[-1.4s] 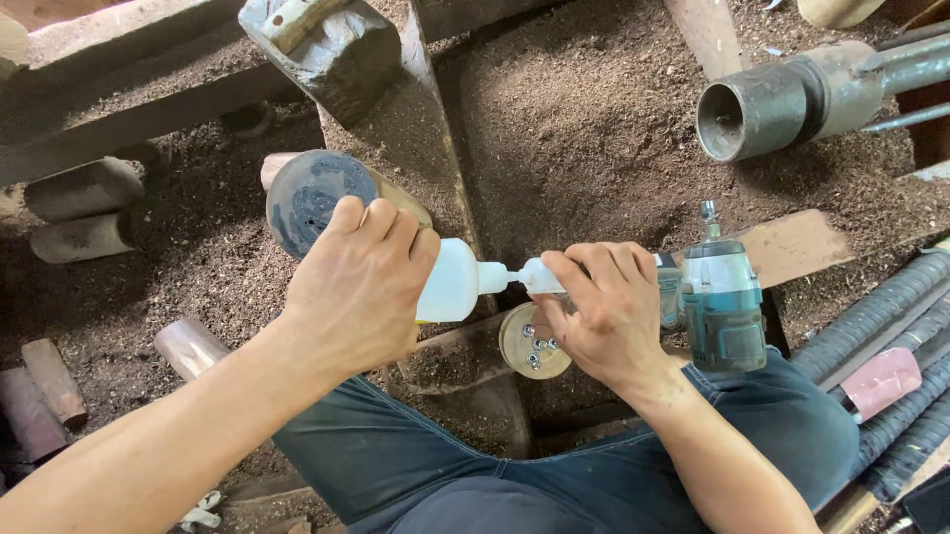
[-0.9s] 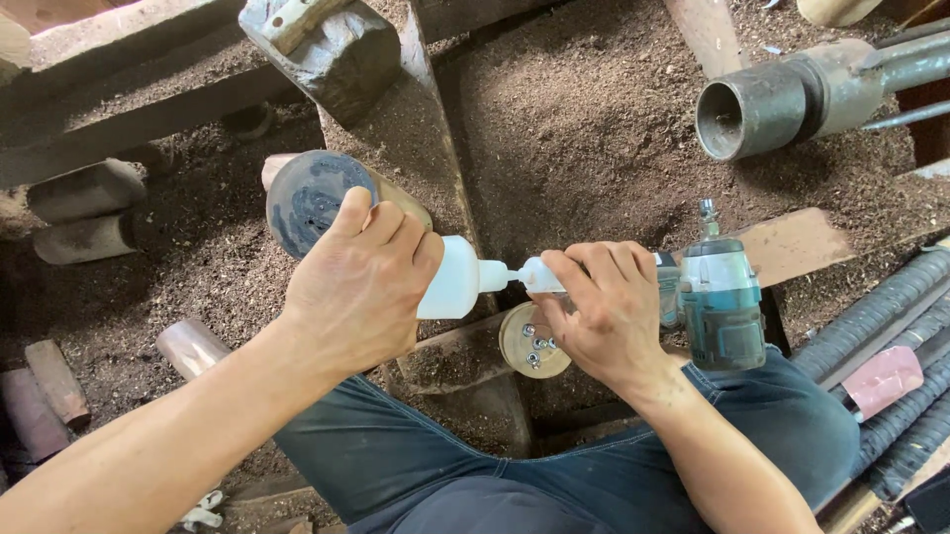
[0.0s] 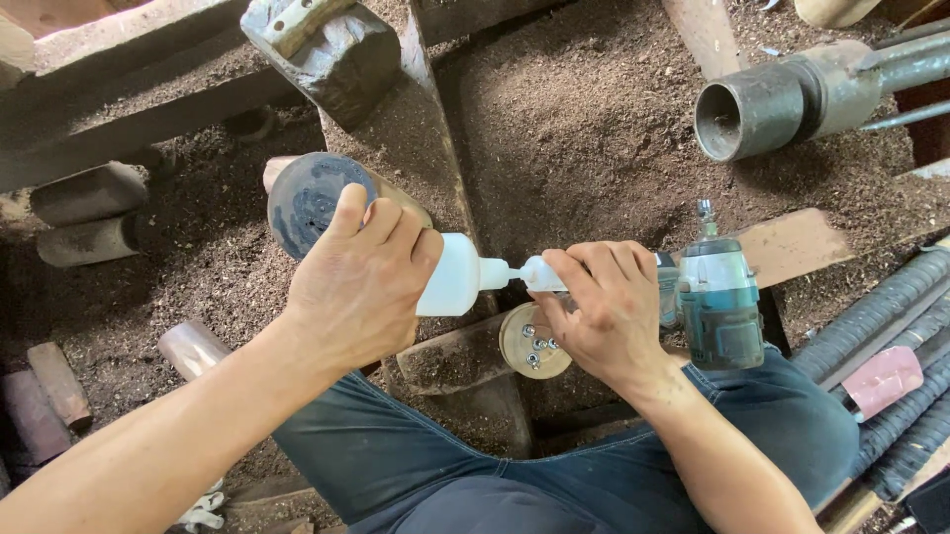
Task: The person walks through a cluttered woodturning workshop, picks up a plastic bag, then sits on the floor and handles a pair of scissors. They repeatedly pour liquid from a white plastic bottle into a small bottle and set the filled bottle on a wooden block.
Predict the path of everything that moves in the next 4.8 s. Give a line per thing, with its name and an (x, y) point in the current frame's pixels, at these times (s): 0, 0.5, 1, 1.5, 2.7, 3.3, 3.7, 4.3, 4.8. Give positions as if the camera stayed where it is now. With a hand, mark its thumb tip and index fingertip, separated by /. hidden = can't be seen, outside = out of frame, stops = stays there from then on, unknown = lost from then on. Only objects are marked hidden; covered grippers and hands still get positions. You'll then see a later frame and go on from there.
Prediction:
large white plastic bottle with yellow label: (429, 274) (428, 275) (430, 274) (429, 275) (444, 285) (501, 313) (515, 319) (526, 333) (532, 339)
small translucent plastic bottle: (555, 274) (554, 275) (556, 275) (556, 275) (556, 270) (608, 267) (623, 265) (691, 261) (735, 281)
left hand: (411, 278)/(416, 228) (412, 279)/(418, 234) (413, 280)/(419, 236) (411, 282)/(417, 241) (428, 315)/(422, 255) (502, 350)/(488, 281) (520, 364)/(506, 294) (515, 389)/(512, 304) (518, 402)/(514, 300)
right hand: (534, 288)/(545, 255) (534, 288)/(545, 256) (535, 287)/(546, 255) (534, 287)/(545, 256) (547, 294)/(554, 253) (599, 300)/(610, 247) (618, 292)/(631, 233) (694, 298)/(695, 216) (691, 343)/(730, 228)

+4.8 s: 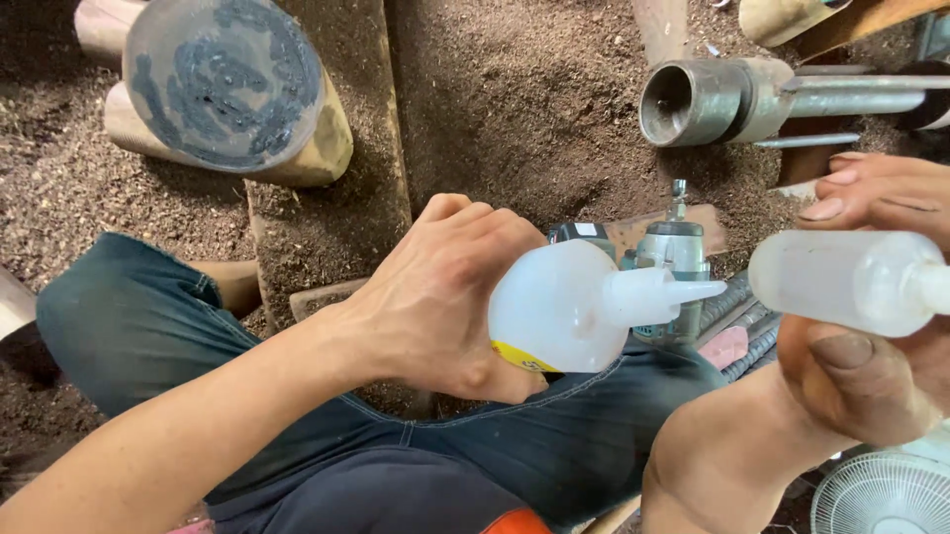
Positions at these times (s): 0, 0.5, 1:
large white plastic bottle with yellow label: (555, 307) (549, 296) (536, 279)
small translucent plastic bottle: (846, 280) (816, 277) (783, 261)
left hand: (526, 375)/(543, 261) (521, 367)/(535, 256) (505, 351)/(523, 242)
right hand: (802, 339)/(825, 224) (765, 327)/(835, 218) (741, 298)/(811, 203)

